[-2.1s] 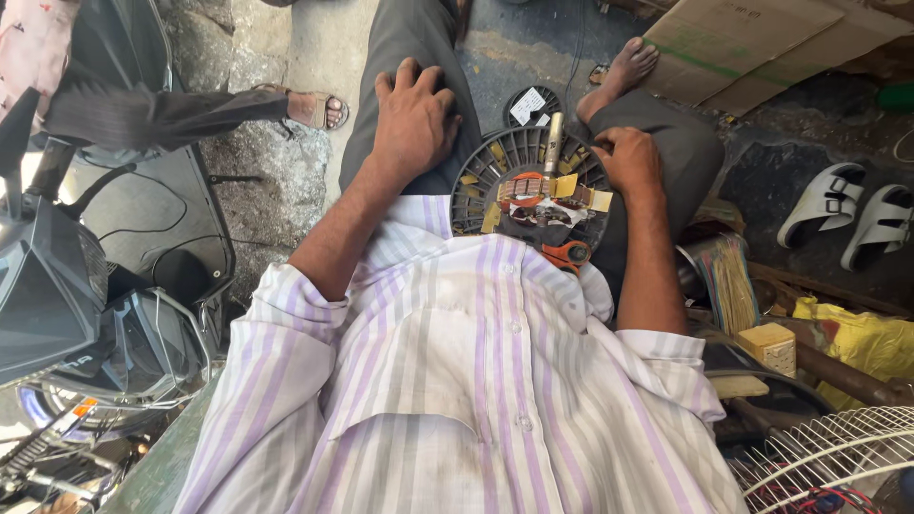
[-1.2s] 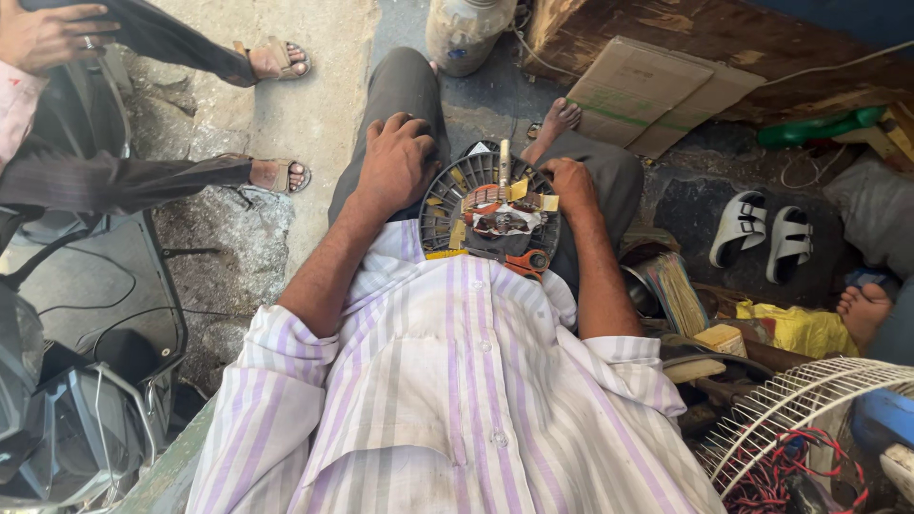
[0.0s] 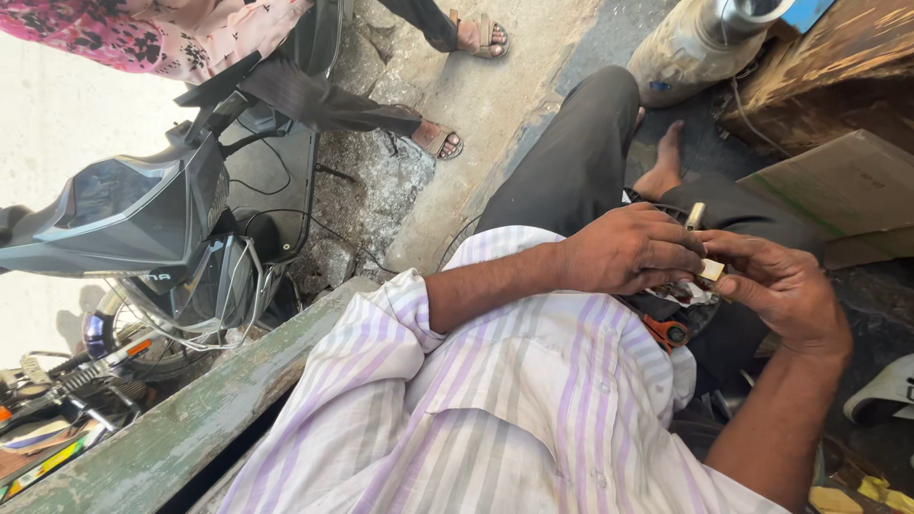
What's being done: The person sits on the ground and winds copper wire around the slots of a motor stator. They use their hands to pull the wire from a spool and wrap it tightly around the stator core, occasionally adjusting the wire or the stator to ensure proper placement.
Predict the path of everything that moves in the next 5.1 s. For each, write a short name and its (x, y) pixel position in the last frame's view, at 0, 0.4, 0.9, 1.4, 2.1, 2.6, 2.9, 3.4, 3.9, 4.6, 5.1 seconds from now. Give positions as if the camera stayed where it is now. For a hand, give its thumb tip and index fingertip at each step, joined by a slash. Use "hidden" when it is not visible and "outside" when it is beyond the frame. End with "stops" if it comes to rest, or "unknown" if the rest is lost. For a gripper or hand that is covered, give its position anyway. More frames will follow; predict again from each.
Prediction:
motor stator with shaft on black round base: (685, 280) (689, 289) (681, 283) (697, 253) (660, 254) (712, 261) (669, 251) (691, 262) (680, 255) (660, 269) (649, 285)
thin copper wire: hidden hidden hidden (720, 285) (720, 254) (719, 234) (718, 240) (715, 252) hidden hidden hidden
left hand: (686, 287)/(697, 270) (677, 292)/(697, 277) (668, 292)/(712, 269) (673, 292)/(711, 250) (700, 231)/(713, 230) (690, 263)/(700, 254) (711, 236)/(714, 220) (668, 285)/(677, 272) (715, 237)/(722, 232) (633, 206)/(635, 199) (641, 215)/(640, 206)
right hand: (720, 285)/(709, 248) (728, 293)/(722, 269) (720, 290)/(716, 272) (731, 306)/(745, 297) (704, 265)/(717, 277) (737, 234)/(748, 229) (733, 244)/(752, 255) (727, 254)/(738, 250) (676, 313)/(684, 306) (758, 240)/(782, 219) (730, 251)/(751, 242)

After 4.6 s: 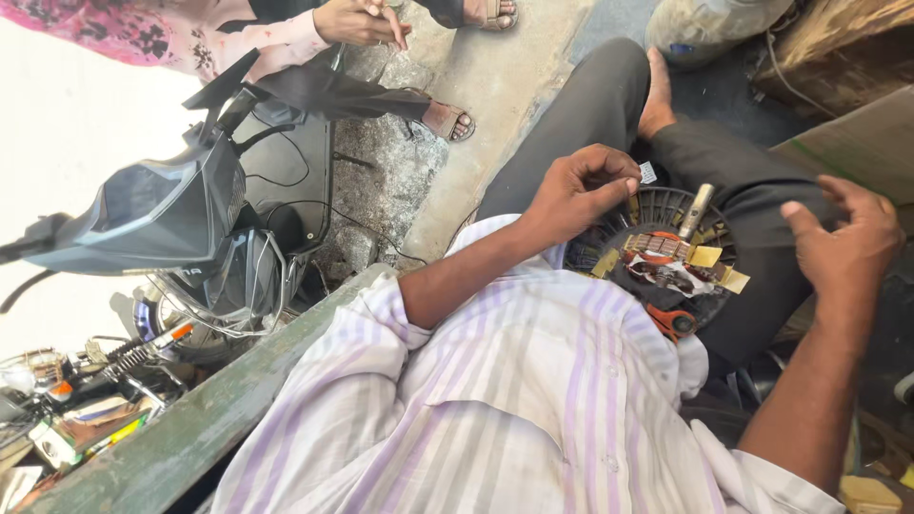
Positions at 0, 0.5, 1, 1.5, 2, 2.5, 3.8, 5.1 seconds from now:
motor stator with shaft on black round base: (668, 257) (659, 271) (665, 247) (666, 249) (650, 257) (657, 255) (725, 247) (736, 243)
left hand: (638, 189)/(640, 181) (650, 196)/(649, 185) (662, 197)/(656, 192) (656, 203)/(652, 198) (654, 194)/(648, 192) (663, 187)/(655, 186) (707, 222)/(727, 216) (716, 236)/(751, 230)
right hand: (783, 216)/(811, 192) (752, 228)/(776, 217) (762, 220)/(784, 210) (764, 232)/(782, 219) (747, 230)/(768, 222) (752, 219)/(774, 211) (714, 306)/(729, 310) (721, 289)/(750, 296)

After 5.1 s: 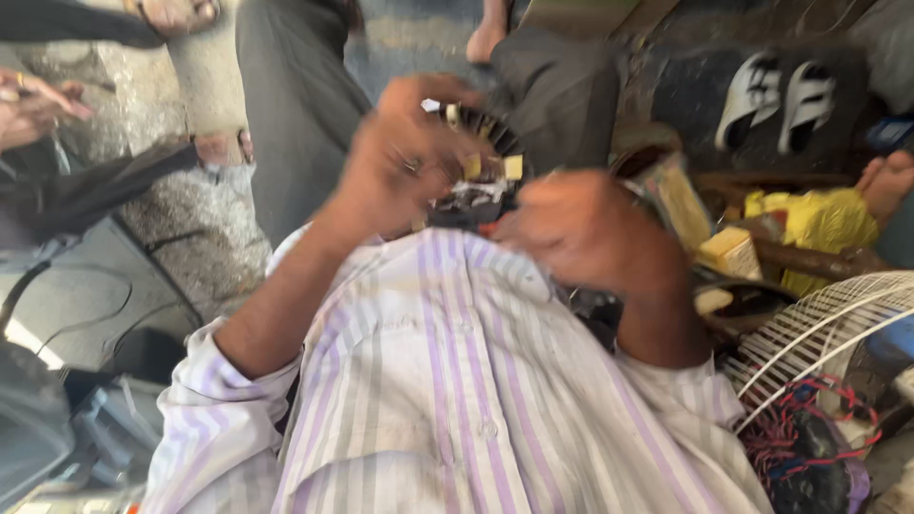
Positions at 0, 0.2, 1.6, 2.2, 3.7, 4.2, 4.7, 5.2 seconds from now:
motor stator with shaft on black round base: (477, 174) (480, 171) (470, 197) (485, 177) (481, 175) (469, 180) (470, 168) (471, 161)
thin copper wire: hidden (497, 139) hidden hidden (539, 176) (512, 130) (522, 147) (519, 108)
left hand: (458, 178)/(480, 156) (465, 205)/(473, 177) (442, 30)/outside (474, 194)/(473, 173) (474, 202)/(490, 171) (468, 218)/(469, 201) (466, 198)/(466, 189) (482, 197)/(482, 176)
right hand: (488, 226)/(512, 217) (505, 128)/(511, 115) (463, 107)/(468, 101) (544, 86)/(530, 39) (562, 174)/(572, 161) (532, 147)/(545, 136) (551, 135)/(556, 121) (531, 95)/(535, 88)

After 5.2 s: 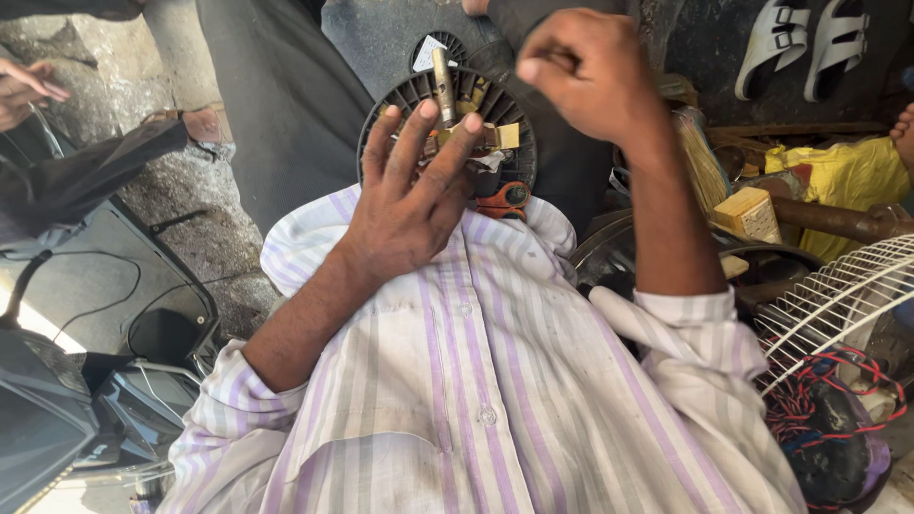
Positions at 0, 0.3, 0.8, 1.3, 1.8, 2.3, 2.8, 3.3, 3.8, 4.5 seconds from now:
motor stator with shaft on black round base: (457, 146) (454, 169) (463, 168) (451, 164) (464, 167) (460, 179) (442, 163) (472, 160) (464, 156) (461, 160)
thin copper wire: (507, 83) (502, 103) (494, 136) (472, 102) hidden hidden hidden hidden hidden hidden
left hand: (472, 183)/(470, 162) (502, 112)/(468, 96) (470, 213)/(470, 195) (469, 96)/(469, 86) (453, 198)/(474, 166) (459, 139)/(462, 120) (449, 105)/(453, 100) (462, 106)/(454, 102) (446, 201)/(462, 171) (444, 180)/(457, 173)
right hand: (518, 67)/(523, 59) (504, 68)/(510, 71) (505, 130)/(505, 111) (489, 129)/(497, 118) (493, 123)/(495, 106) (507, 240)/(516, 231) (465, 126)/(505, 113) (474, 66)/(482, 54) (502, 128)/(512, 121) (509, 136)/(519, 128)

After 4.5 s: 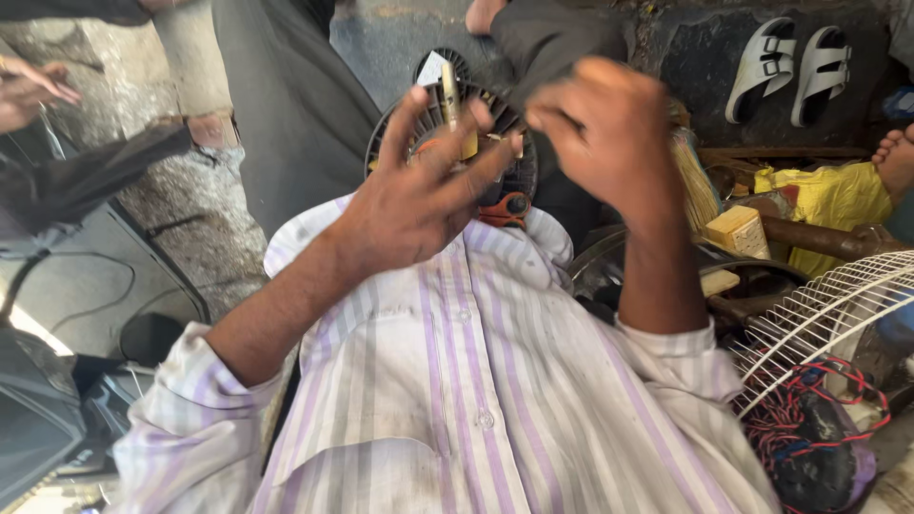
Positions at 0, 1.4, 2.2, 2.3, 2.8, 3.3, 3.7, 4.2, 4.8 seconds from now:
motor stator with shaft on black round base: (463, 151) (480, 143) (441, 160) (454, 146) (453, 137) (470, 146) (458, 140) (474, 150) (481, 145)
left hand: (444, 171)/(458, 164) (466, 65)/(469, 63) (473, 107)/(481, 94) (477, 104)/(479, 90) (502, 67)/(468, 45) (463, 200)/(465, 182) (497, 85)/(468, 63) (506, 112)/(492, 100) (471, 169)/(491, 150)
right hand: (510, 127)/(521, 120) (506, 30)/(515, 22) (486, 132)/(513, 130) (491, 202)/(517, 193) (507, 28)/(516, 24) (538, 150)/(537, 138) (485, 52)/(506, 46) (495, 41)/(503, 31) (475, 75)/(477, 56)

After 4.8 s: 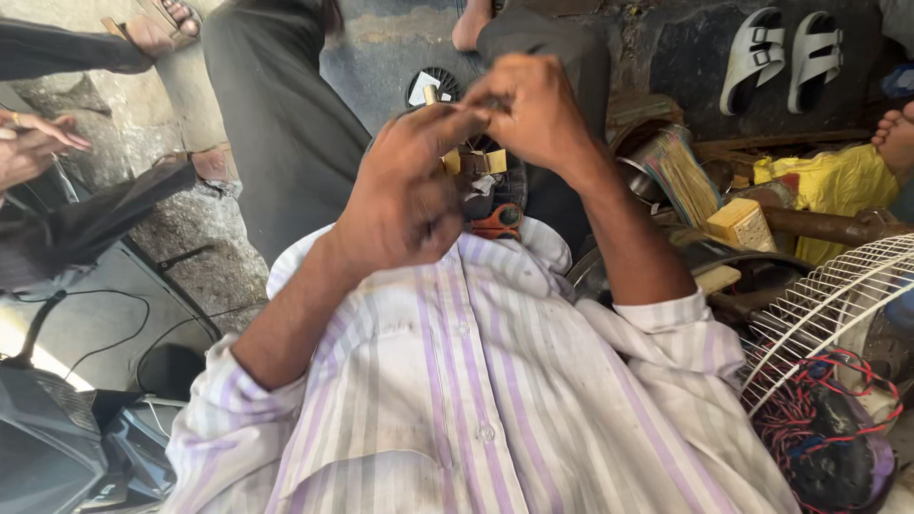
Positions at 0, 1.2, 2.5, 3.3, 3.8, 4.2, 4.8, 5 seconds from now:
thin copper wire: hidden (483, 139) (477, 57) (483, 62) (526, 88) (563, 111) (549, 85) (519, 83)
left hand: (463, 191)/(481, 173) (453, 183)/(455, 151) (487, 113)/(464, 104) (489, 104)/(460, 100) (490, 181)/(495, 165) (486, 192)/(467, 174) (487, 120)/(484, 100) (486, 94)/(481, 84)
right hand: (465, 102)/(466, 85) (497, 171)/(468, 136) (489, 66)/(495, 59) (503, 79)/(505, 75) (494, 123)/(499, 110) (593, 96)/(607, 88) (577, 59)/(585, 65) (558, 84)/(566, 83)

